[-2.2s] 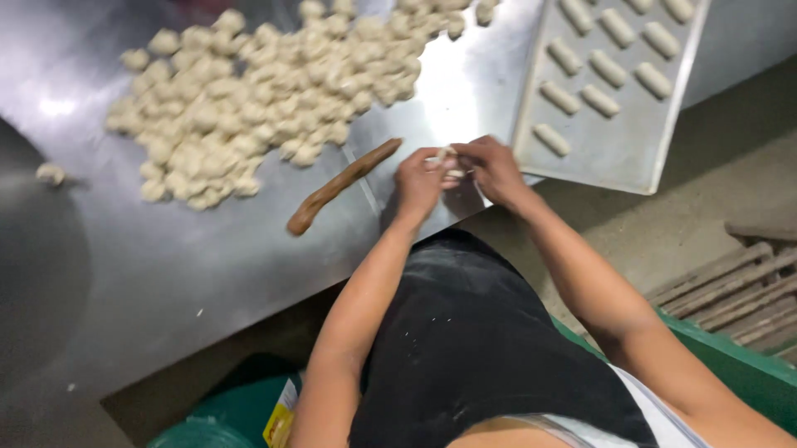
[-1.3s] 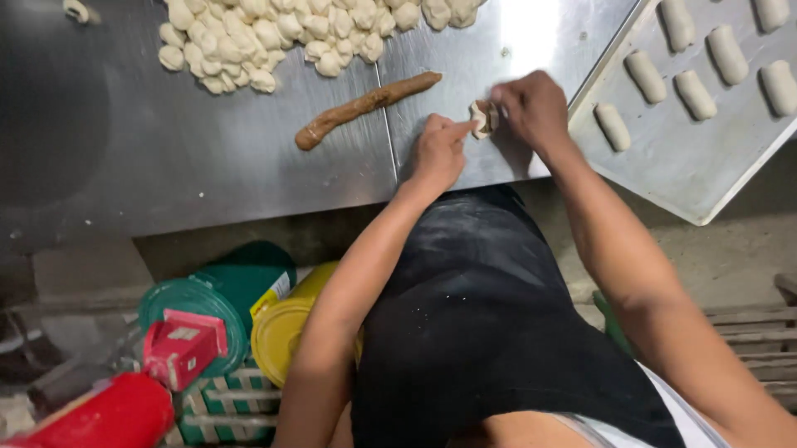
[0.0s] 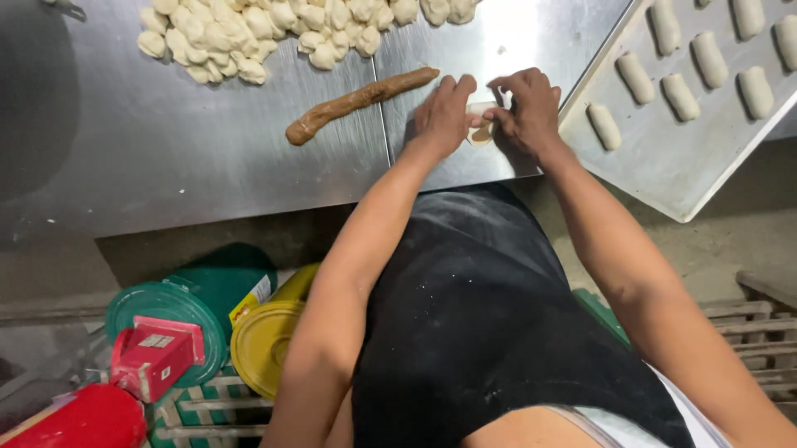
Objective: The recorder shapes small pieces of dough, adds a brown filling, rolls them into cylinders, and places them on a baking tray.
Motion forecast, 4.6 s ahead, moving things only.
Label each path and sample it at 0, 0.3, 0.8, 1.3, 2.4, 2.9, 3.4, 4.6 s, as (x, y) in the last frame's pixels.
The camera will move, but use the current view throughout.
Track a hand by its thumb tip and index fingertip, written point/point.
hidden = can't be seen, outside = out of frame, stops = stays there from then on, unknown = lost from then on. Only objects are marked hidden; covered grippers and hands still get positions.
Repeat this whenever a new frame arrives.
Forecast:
white dough piece: (481, 121) (484, 123) (478, 134) (491, 162) (697, 148) (743, 123) (766, 132) (766, 132)
left hand: (478, 115)/(469, 94) (476, 126)/(476, 110) (473, 139)/(475, 121) (409, 177)/(396, 158) (456, 140)/(449, 131) (442, 96)/(431, 89) outside (377, 128)/(378, 117)
right hand: (488, 113)/(496, 93) (486, 125)/(492, 106) (493, 146)/(484, 118) (461, 190)/(478, 150) (715, 149)/(719, 134) (754, 149)/(789, 133) (714, 122)/(720, 109) (446, 126)/(447, 97)

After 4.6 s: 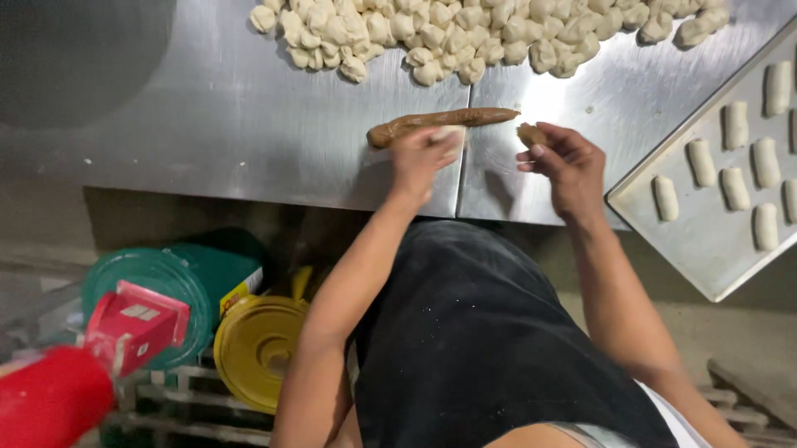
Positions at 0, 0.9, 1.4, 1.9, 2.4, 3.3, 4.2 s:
white dough piece: (448, 136) (556, 148) (548, 159) (540, 119) (546, 151) (540, 157) (539, 178)
pinch of brown filling: (530, 134) (561, 145) hidden hidden hidden hidden hidden
left hand: (456, 139)/(455, 131) (552, 146)/(545, 145) (504, 161)/(513, 146) (508, 153)/(508, 148) (544, 143)/(541, 131) (528, 171)/(535, 147) (427, 187)/(420, 186)
right hand: (533, 150)/(536, 125) (570, 152)/(571, 148) (551, 100)/(570, 73) (524, 129)/(542, 93) (555, 143)/(561, 132) (538, 172)/(542, 142) (557, 192)/(558, 171)

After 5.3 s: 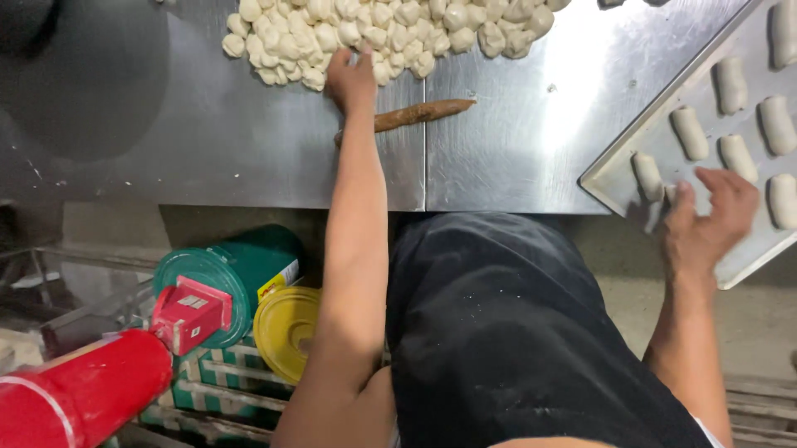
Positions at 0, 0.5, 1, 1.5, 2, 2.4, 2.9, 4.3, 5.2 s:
white dough piece: (352, 57) (285, 112) (336, 182) (452, 134) (382, 144) (493, 144) (498, 130) (493, 146) (484, 145)
rope of brown filling: (406, 116) (389, 118) (390, 125) stops
pinch of brown filling: hidden hidden (475, 107) (456, 134) hidden hidden hidden hidden hidden
left hand: (368, 46)/(354, 59) (258, 93)/(264, 101) (333, 181)/(328, 170) (448, 139)/(453, 120) (376, 148)/(379, 132) (490, 146)/(489, 133) (492, 147)/(495, 137) (495, 141)/(489, 132) (473, 154)/(473, 134)
right hand: (691, 200)/(703, 187) (452, 113)/(446, 98) (478, 106)/(482, 97) (464, 137)/(466, 123) (456, 129)/(459, 124) (490, 148)/(495, 144) (505, 138)/(509, 132) (502, 145)/(506, 126) (492, 158)/(490, 134)

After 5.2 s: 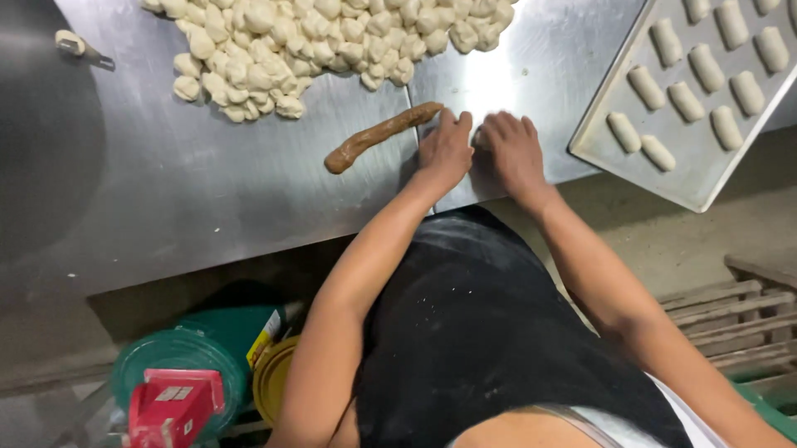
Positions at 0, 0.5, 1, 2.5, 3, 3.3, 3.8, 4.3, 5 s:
white dough piece: (478, 137) (480, 140) (482, 144) (715, 197) stops
metal baking tray of rolls: (697, 77) (697, 77) (697, 77) outside (750, 123) (757, 124) (242, 137) outside (11, 248)
left hand: (472, 147)/(469, 128) (315, 227)/(301, 224) (337, 201)/(327, 199) (637, 161)/(652, 139) (616, 172)/(588, 154) (626, 150)/(618, 118) (281, 277)/(273, 235) (124, 327)/(123, 302) (274, 200)/(261, 182)
right hand: (490, 147)/(484, 125) (482, 42)/(546, 2) (483, 155)/(490, 135) (723, 188)/(745, 182) (711, 220)/(695, 226) (718, 229)/(728, 196) (469, 197)/(455, 141) (203, 207)/(198, 182) (437, 228)/(433, 216)

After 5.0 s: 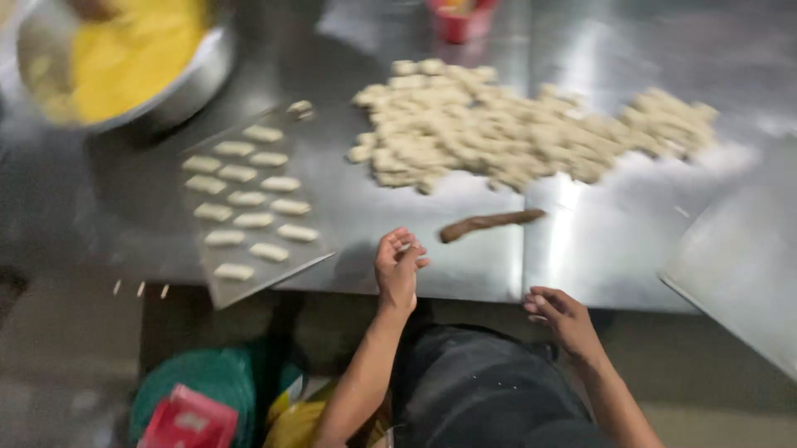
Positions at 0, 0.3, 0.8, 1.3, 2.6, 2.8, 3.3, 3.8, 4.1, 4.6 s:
left hand: (414, 244)/(404, 232) (578, 268)/(566, 254) outside outside outside outside outside outside outside outside
right hand: (540, 298)/(533, 292) (678, 367)/(669, 354) outside outside outside outside outside outside outside outside

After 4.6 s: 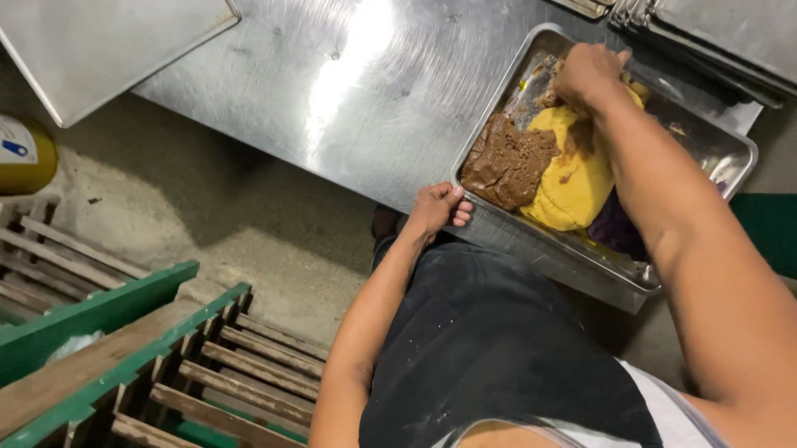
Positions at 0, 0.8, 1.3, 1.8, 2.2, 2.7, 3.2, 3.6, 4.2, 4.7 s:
small clump of brown filling: (557, 87) (521, 36) (486, 108) (486, 108) (486, 108) (486, 108) hidden hidden hidden hidden
mound of brown filling: (508, 162) (508, 162) (508, 162) (508, 162) (508, 162) (508, 162) (508, 162) (508, 162) (441, 120) (438, 114)
left hand: (461, 187)/(464, 199) (455, 171)/(462, 182) (451, 172)/(456, 181) (448, 165)/(453, 176) (451, 162)/(456, 172) (448, 161)/(451, 172) (449, 156)/(451, 163) (441, 153)/(445, 162) (433, 145)/(440, 150) (428, 144)/(434, 149)
right hand: (561, 84)/(574, 73) (525, 42)/(520, 26) (531, 65)/(532, 48) (530, 38)/(533, 34) (497, 50)/(489, 39) (495, 61)/(502, 52) (495, 78)/(479, 81) (453, 64)/(461, 60) (426, 98)/(449, 96) (433, 125)/(438, 102)

